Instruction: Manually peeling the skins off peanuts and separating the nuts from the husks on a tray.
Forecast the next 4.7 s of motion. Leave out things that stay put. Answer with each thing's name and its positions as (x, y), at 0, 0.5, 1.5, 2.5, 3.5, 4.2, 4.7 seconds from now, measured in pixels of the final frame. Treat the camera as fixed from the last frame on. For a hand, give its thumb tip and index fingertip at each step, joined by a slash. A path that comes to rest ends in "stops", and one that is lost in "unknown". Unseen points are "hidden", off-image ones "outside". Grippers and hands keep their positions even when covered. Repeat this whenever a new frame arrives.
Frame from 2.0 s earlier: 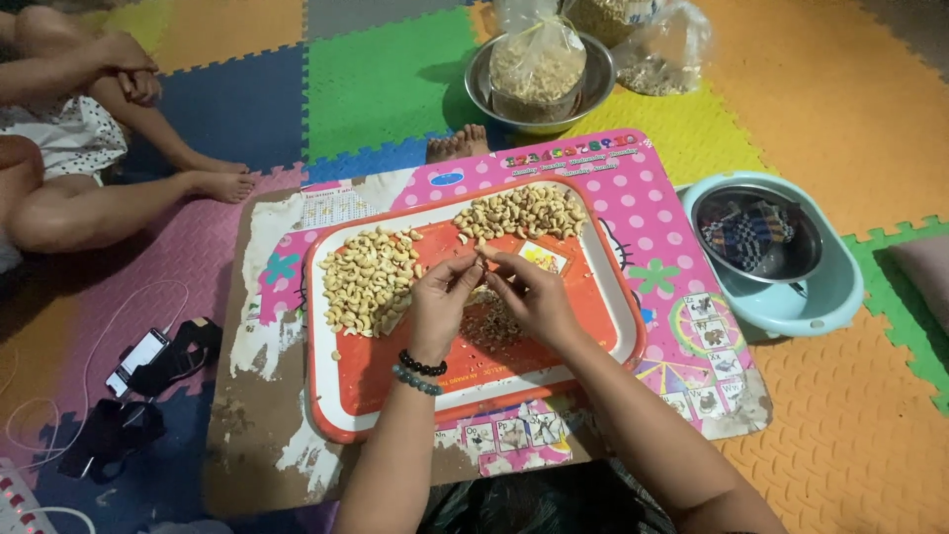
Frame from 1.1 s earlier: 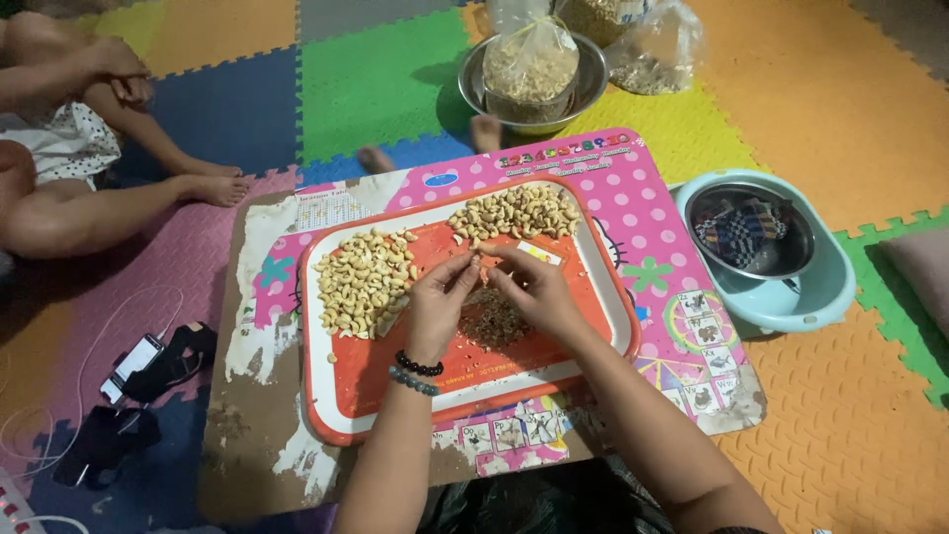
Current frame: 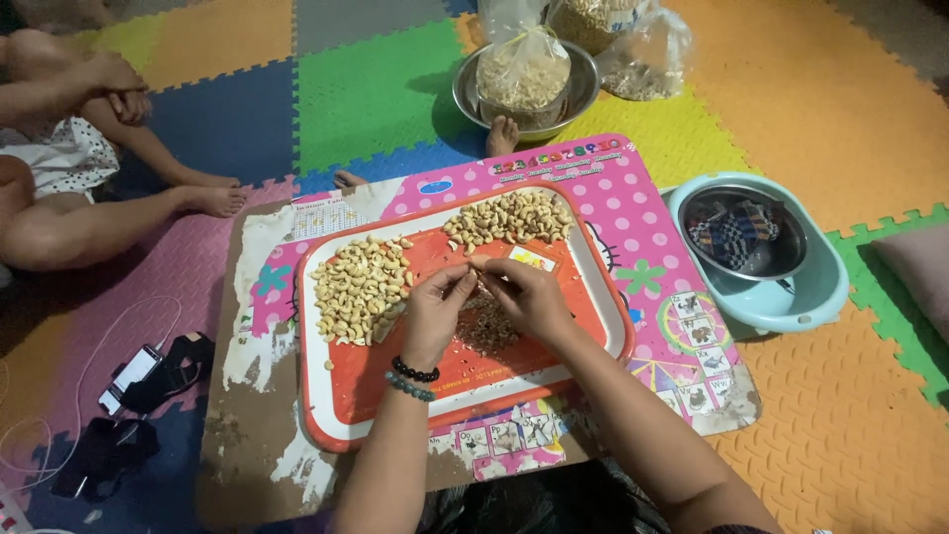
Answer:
small thin peeling knife: (489, 279) (491, 280) (511, 273) (492, 272) (488, 278) (490, 279) (506, 280)
right hand: (488, 278)/(482, 266) (492, 281)/(486, 269) (502, 268)/(499, 257) (492, 272)/(489, 258) (490, 287)/(486, 265) (491, 282)/(484, 267) (499, 269)/(491, 261)

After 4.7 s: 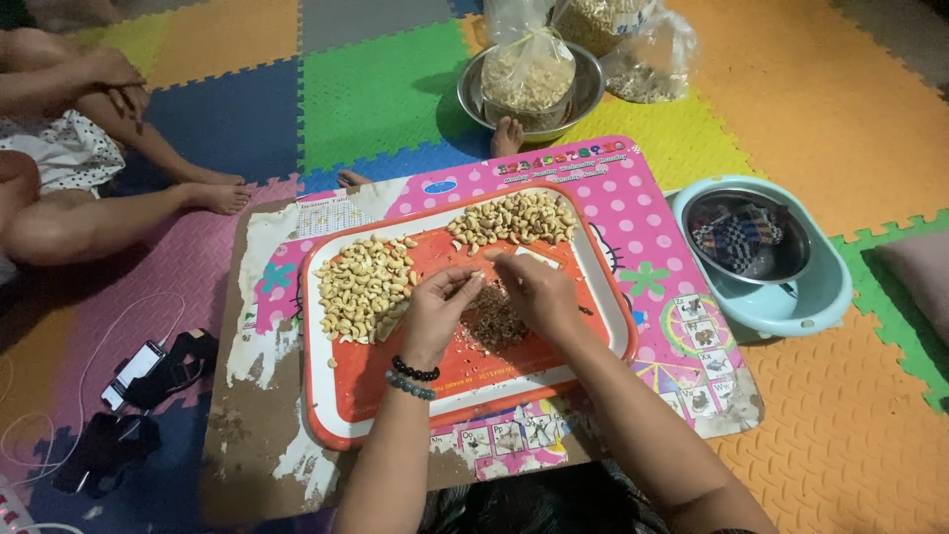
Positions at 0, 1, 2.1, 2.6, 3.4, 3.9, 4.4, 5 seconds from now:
small thin peeling knife: (507, 277) (492, 278) (494, 267) (492, 273) (492, 270) (498, 268) (487, 274) (491, 277)
left hand: (482, 279)/(477, 270) (473, 272)/(471, 264) (470, 272)/(467, 259) (473, 269)/(464, 260) (474, 266)/(470, 262) (477, 270)/(475, 262) (467, 266)/(473, 258) (466, 266)/(476, 269)
right hand: (500, 267)/(492, 259) (493, 279)/(486, 265) (493, 270)/(488, 249) (488, 277)/(485, 254) (490, 273)/(484, 256) (497, 271)/(494, 256) (485, 278)/(479, 262) (484, 279)/(482, 262)

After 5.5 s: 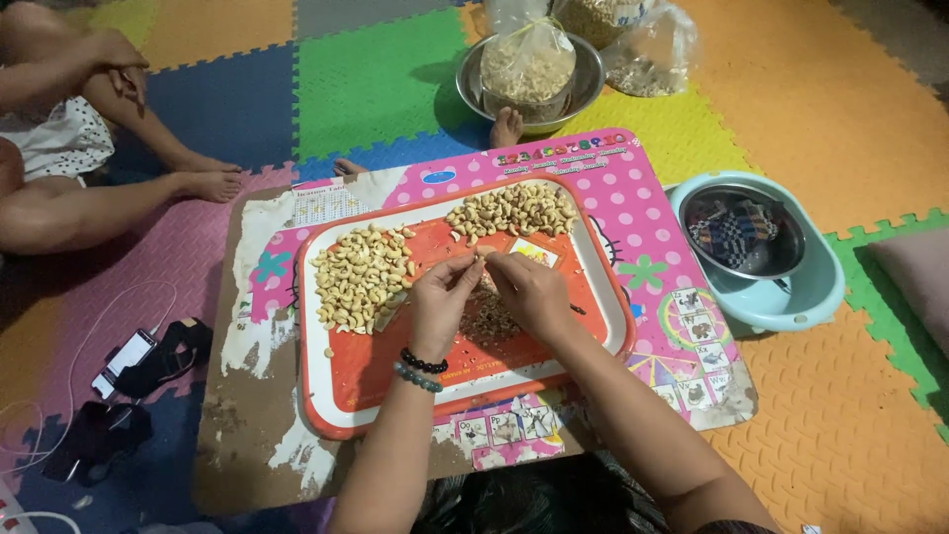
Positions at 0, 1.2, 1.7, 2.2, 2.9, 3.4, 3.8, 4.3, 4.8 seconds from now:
small thin peeling knife: (501, 270) (489, 270) (517, 256) (585, 254) (497, 257) (492, 267) (491, 268) (504, 271) (491, 266)
left hand: (482, 263)/(476, 258) (469, 267)/(468, 255) (482, 274)/(484, 266) (433, 262)/(420, 237) (453, 256)/(458, 246) (463, 260)/(467, 249) (462, 260)/(465, 250) (461, 262)/(467, 255) (455, 258)/(463, 244)
right hand: (492, 261)/(486, 259) (485, 275)/(482, 254) (512, 255)/(509, 254) (513, 234)/(510, 199) (494, 259)/(487, 244) (482, 269)/(480, 255) (485, 271)/(481, 256) (488, 264)/(480, 262) (485, 266)/(484, 249)

